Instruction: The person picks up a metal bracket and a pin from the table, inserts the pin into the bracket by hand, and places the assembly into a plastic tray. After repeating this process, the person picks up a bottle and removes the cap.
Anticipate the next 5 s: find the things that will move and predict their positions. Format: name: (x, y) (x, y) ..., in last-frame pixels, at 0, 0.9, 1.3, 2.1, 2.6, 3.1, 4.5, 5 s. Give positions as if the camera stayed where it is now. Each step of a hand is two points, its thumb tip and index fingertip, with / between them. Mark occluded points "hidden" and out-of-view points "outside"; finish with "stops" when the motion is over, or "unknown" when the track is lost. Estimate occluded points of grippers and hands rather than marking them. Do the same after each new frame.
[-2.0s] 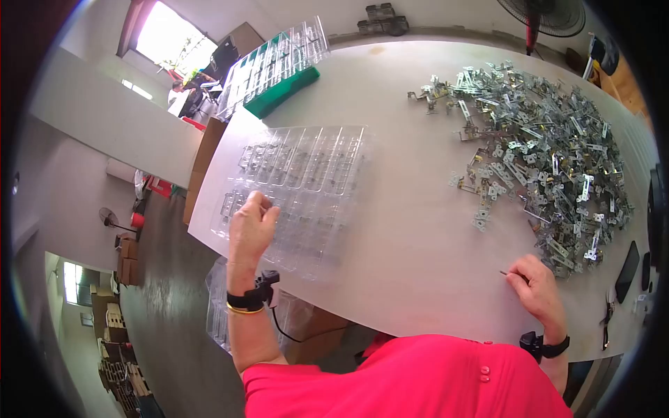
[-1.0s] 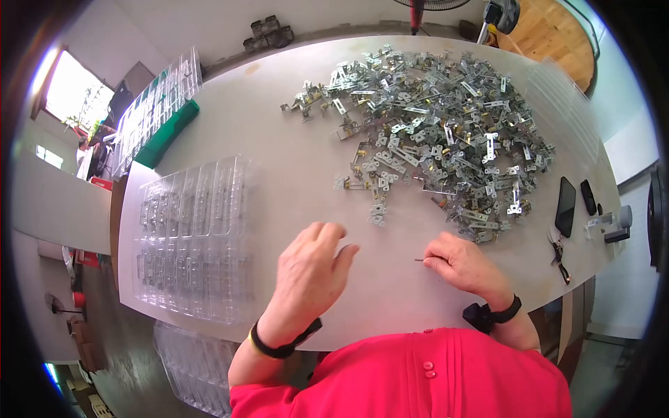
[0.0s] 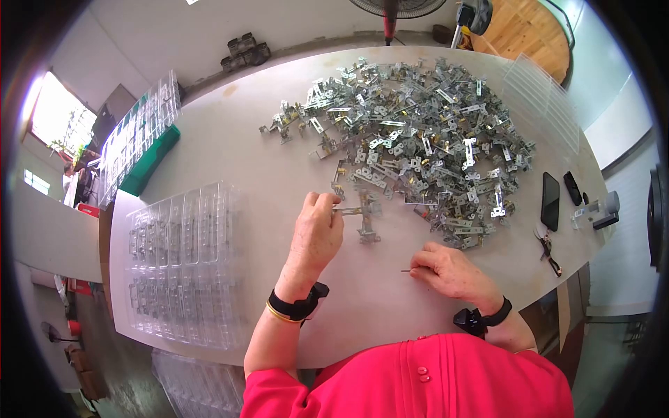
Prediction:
thin metal pin: (406, 271) (397, 225) (393, 224) (403, 251) (417, 213) (412, 210) (429, 204) (428, 203)
slotted metal bracket: (351, 210) (374, 197) (370, 201) (353, 190) (392, 204) (395, 209) (399, 212) (402, 209)
slotted metal bracket: (368, 209) (396, 209) (390, 209) (392, 230) (402, 236) stops
left hand: (334, 213)/(334, 201) (365, 203)/(364, 189) (358, 206)/(360, 192) (349, 197)/(344, 184) (377, 211)/(376, 195) (384, 216)/(384, 200) (385, 220)/(379, 203) (385, 223)/(378, 210)
right hand: (416, 273)/(419, 269) (402, 230)/(403, 231) (395, 228)/(395, 232) (419, 250)/(418, 244) (425, 219)/(427, 215) (420, 216)/(420, 216) (434, 211)/(427, 210) (432, 212)/(428, 213)

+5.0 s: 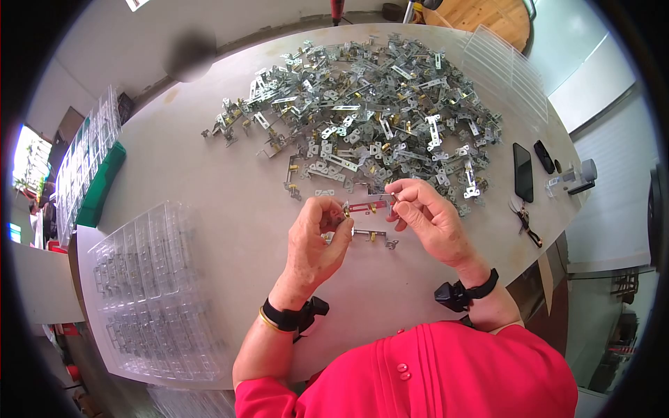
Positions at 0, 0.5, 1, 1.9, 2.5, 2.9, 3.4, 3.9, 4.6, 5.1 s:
thin metal pin: (395, 196) (399, 194) (390, 206) (378, 206) (377, 212) (380, 202) (377, 204) (375, 205) (384, 205) (387, 216)
slotted metal bracket: (367, 206) (367, 210) (368, 216) (346, 214) (357, 219) (360, 222) (341, 208) (347, 209) (372, 226) (358, 217)
left hand: (349, 222)/(339, 210) (356, 228)/(346, 216) (350, 215)/(353, 208) (342, 210)/(351, 209) (357, 223)/(358, 214) (363, 228)/(361, 220) (333, 205)/(344, 208) (340, 208)/(349, 212) (362, 229)/(364, 229) (356, 219)/(360, 223)
right hand: (402, 206)/(397, 207) (405, 202)/(400, 201) (401, 215)/(400, 212) (388, 215)/(391, 214) (385, 216)/(379, 207) (387, 212)/(387, 207) (387, 213)/(384, 214) (385, 214)/(385, 212) (390, 209)/(387, 221) (393, 226)/(397, 220)

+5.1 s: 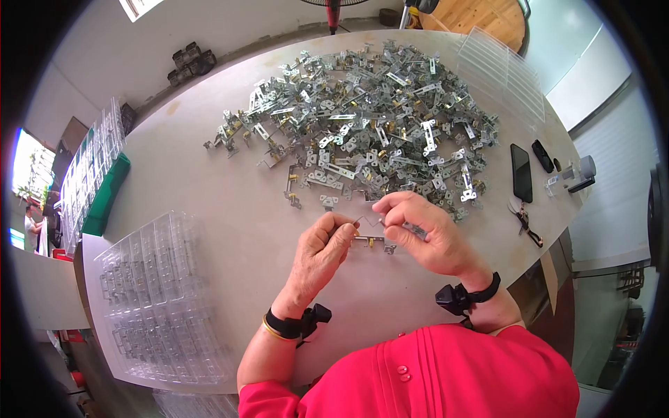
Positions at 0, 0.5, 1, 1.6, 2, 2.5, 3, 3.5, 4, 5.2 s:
thin metal pin: (382, 222) (402, 202) (384, 201) (333, 193) (333, 199) (338, 201) (335, 209) (349, 188) (344, 199) (360, 202)
slotted metal bracket: (355, 224) (366, 222) (333, 214) (321, 211) (322, 211) (324, 210) (332, 221) (322, 211) (325, 211) (357, 232)
left hand: (352, 226)/(357, 229) (346, 229)/(359, 208) (332, 216)/(341, 213) (317, 209)/(324, 214) (322, 209)/(326, 217) (327, 212)/(327, 216) (346, 223)/(340, 222) (321, 210)/(328, 217) (324, 212)/(330, 218) (361, 237)/(347, 237)
right hand: (388, 231)/(391, 225) (408, 211)/(403, 213) (390, 211)/(388, 215) (348, 199)/(351, 200) (348, 204)/(352, 204) (354, 206)/(359, 204) (349, 214)/(352, 209) (361, 195)/(364, 198) (358, 205)/(361, 207) (369, 205)/(365, 206)

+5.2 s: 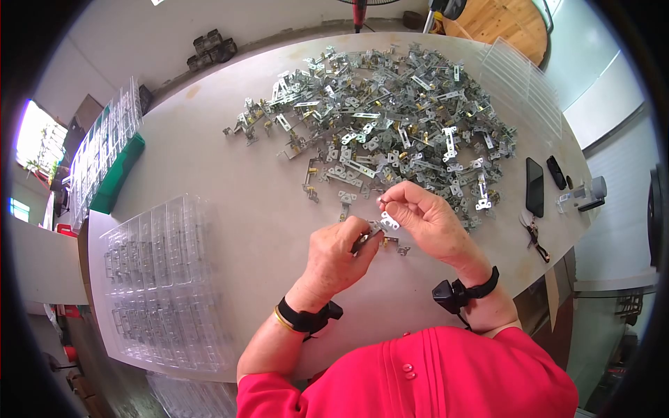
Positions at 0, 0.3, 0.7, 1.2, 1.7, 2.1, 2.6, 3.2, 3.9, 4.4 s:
thin metal pin: (380, 201) (375, 212) (394, 190) (393, 194) (380, 201) (377, 207) (379, 206) (393, 195) (396, 186) (400, 187)
slotted metal bracket: (374, 231) (369, 235) (384, 218) (388, 221) (366, 207) (366, 208) (368, 211) (367, 209) (385, 222) (377, 211)
left hand: (377, 236)/(364, 235) (376, 238)/(365, 233) (369, 226)/(366, 224) (381, 234)/(387, 238) (369, 220)/(361, 214) (366, 221)/(357, 212) (370, 226)/(358, 214) (370, 221)/(360, 215) (386, 237)/(378, 223) (373, 226)/(365, 220)
right hand: (389, 205)/(385, 206) (385, 214)/(381, 216) (403, 192)/(398, 193) (403, 197)/(397, 195) (393, 208)/(393, 201) (391, 214)/(389, 206) (387, 216)/(391, 212) (397, 206)/(399, 208) (408, 193)/(404, 193) (409, 195)/(405, 194)

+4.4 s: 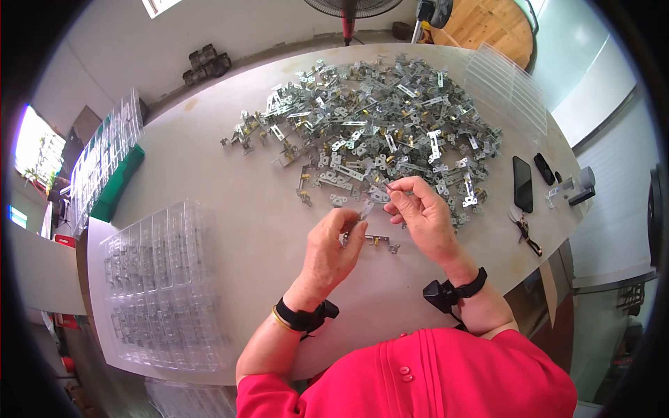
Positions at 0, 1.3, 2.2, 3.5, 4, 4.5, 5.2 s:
thin metal pin: (386, 186) (354, 286) (353, 283) hidden hidden (358, 283) (372, 303)
slotted metal bracket: (366, 210) (136, 261) (135, 262) (140, 254) (140, 254) (140, 254) hidden
left hand: (363, 224)/(355, 219) (126, 267)/(131, 266) (123, 274)/(123, 279) (398, 267)/(390, 260) (429, 243)/(423, 235) (324, 200)/(320, 200) (376, 244)/(374, 232)
right hand: (395, 193)/(392, 192) (367, 281)/(365, 279) (365, 280)/(364, 278) (362, 250)/(364, 249) (363, 266)/(363, 262) (371, 278)/(369, 274) (383, 297)/(378, 296)

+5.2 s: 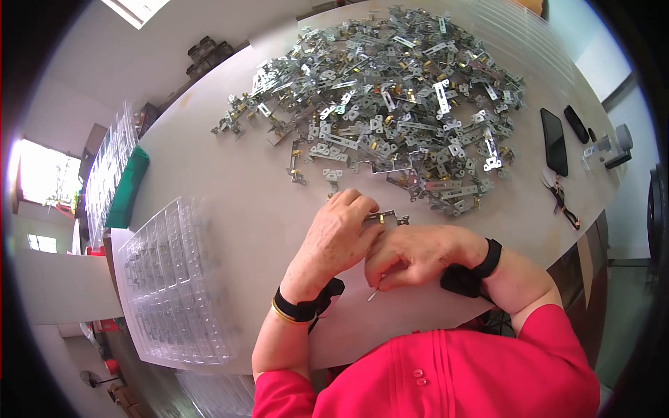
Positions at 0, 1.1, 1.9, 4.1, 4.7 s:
thin metal pin: (373, 295) (358, 221) (369, 185) hidden (368, 187)
slotted metal bracket: (382, 216) (334, 180) (328, 192) hidden (335, 198)
left hand: (376, 225)/(373, 210) (343, 189)/(341, 181) (346, 193)/(337, 181) unknown
right hand: (385, 287)/(381, 286) (373, 231)/(368, 236) (382, 193)/(374, 202) unknown

